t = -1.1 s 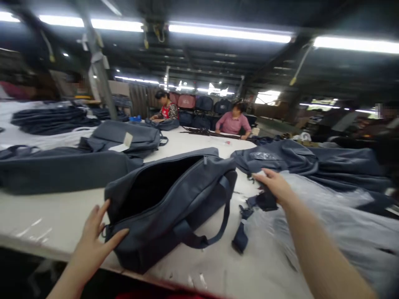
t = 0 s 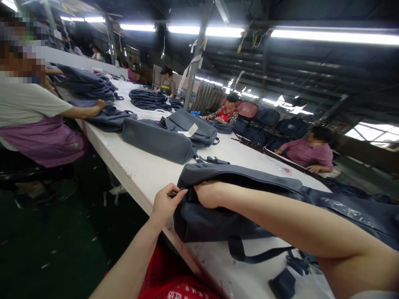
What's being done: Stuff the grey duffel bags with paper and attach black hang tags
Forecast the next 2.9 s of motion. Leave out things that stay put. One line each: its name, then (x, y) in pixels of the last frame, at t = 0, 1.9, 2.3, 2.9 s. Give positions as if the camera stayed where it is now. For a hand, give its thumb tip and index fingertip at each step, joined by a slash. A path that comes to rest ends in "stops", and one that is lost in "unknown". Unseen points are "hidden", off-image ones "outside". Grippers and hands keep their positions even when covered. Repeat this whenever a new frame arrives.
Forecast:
grey duffel bag: (240, 208) (235, 212) (237, 211) (221, 203)
left hand: (185, 191)/(179, 197) (176, 200)/(176, 203) (177, 198)/(177, 200) (249, 212)/(256, 208)

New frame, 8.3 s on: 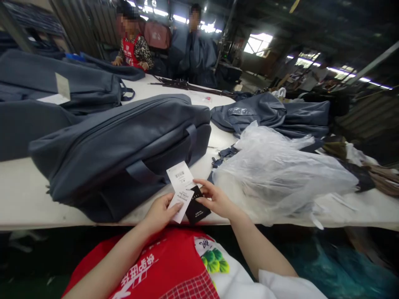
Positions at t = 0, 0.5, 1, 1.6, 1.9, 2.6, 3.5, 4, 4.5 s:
black and white hang tags: (188, 195) (192, 196) (200, 196) (203, 197) (196, 202) (180, 199) (162, 238) (97, 269) (103, 267)
left hand: (184, 204)/(184, 198) (179, 209)/(183, 196) (183, 186)/(179, 197) (192, 192)/(188, 188) (198, 199)/(198, 201) (179, 195)/(173, 192) (159, 193)/(162, 196) (127, 219)/(125, 208) (117, 233)/(127, 245)
right hand: (198, 200)/(193, 183) (207, 191)/(200, 185) (216, 190)/(208, 187) (208, 183)/(204, 182) (200, 183)/(193, 183) (213, 171)/(202, 178) (165, 187)/(161, 206) (158, 173)/(153, 178) (125, 203)/(120, 203)

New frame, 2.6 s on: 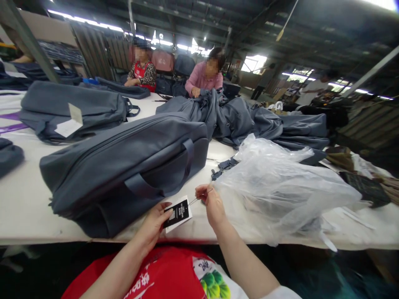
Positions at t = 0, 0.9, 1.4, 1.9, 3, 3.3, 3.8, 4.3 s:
grey duffel bag: (128, 173) (128, 173) (128, 173) (128, 173) (128, 173) (128, 173) (136, 165) (143, 164)
black and white hang tags: (177, 213) (175, 240) (124, 261) (123, 265) (143, 199) (146, 186) (137, 184) (145, 173)
left hand: (175, 209)/(170, 205) (156, 206)/(159, 210) (121, 233)/(121, 222) (110, 247)/(119, 262) (131, 185)/(127, 174) (124, 178)/(129, 175) (104, 155)/(117, 156) (110, 152)/(121, 153)
right hand: (209, 184)/(198, 191) (161, 200)/(156, 220) (154, 186)/(150, 190) (121, 216)/(116, 216) (124, 174)/(111, 171) (123, 172)/(122, 173) (139, 172)/(139, 170) (126, 245)/(110, 214)

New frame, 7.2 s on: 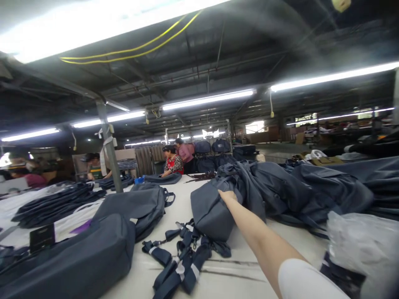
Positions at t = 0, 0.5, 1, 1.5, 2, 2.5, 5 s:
grey duffel bag: (213, 209) (230, 202) outside outside outside outside hidden
right hand: (221, 192)/(227, 194) (224, 164)/(223, 164) (269, 230)/(264, 229) (271, 270)/(258, 271) outside/(278, 273) outside/(270, 297) outside

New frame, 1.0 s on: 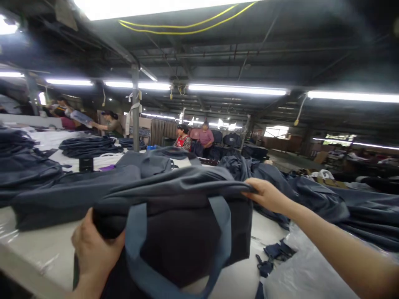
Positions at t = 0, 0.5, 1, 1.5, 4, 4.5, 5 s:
grey duffel bag: (178, 233) (171, 268) (183, 267) (173, 271) hidden hidden (186, 262)
folded grey shoulder strap: (262, 287) (262, 287) (262, 287) (262, 287) hidden outside (226, 184)
right hand: (245, 194)/(242, 194) (237, 219)/(228, 218) (243, 246)/(241, 214) (231, 235)/(231, 218) outside/(250, 295) (262, 269)/(266, 269) (218, 173)/(211, 166)

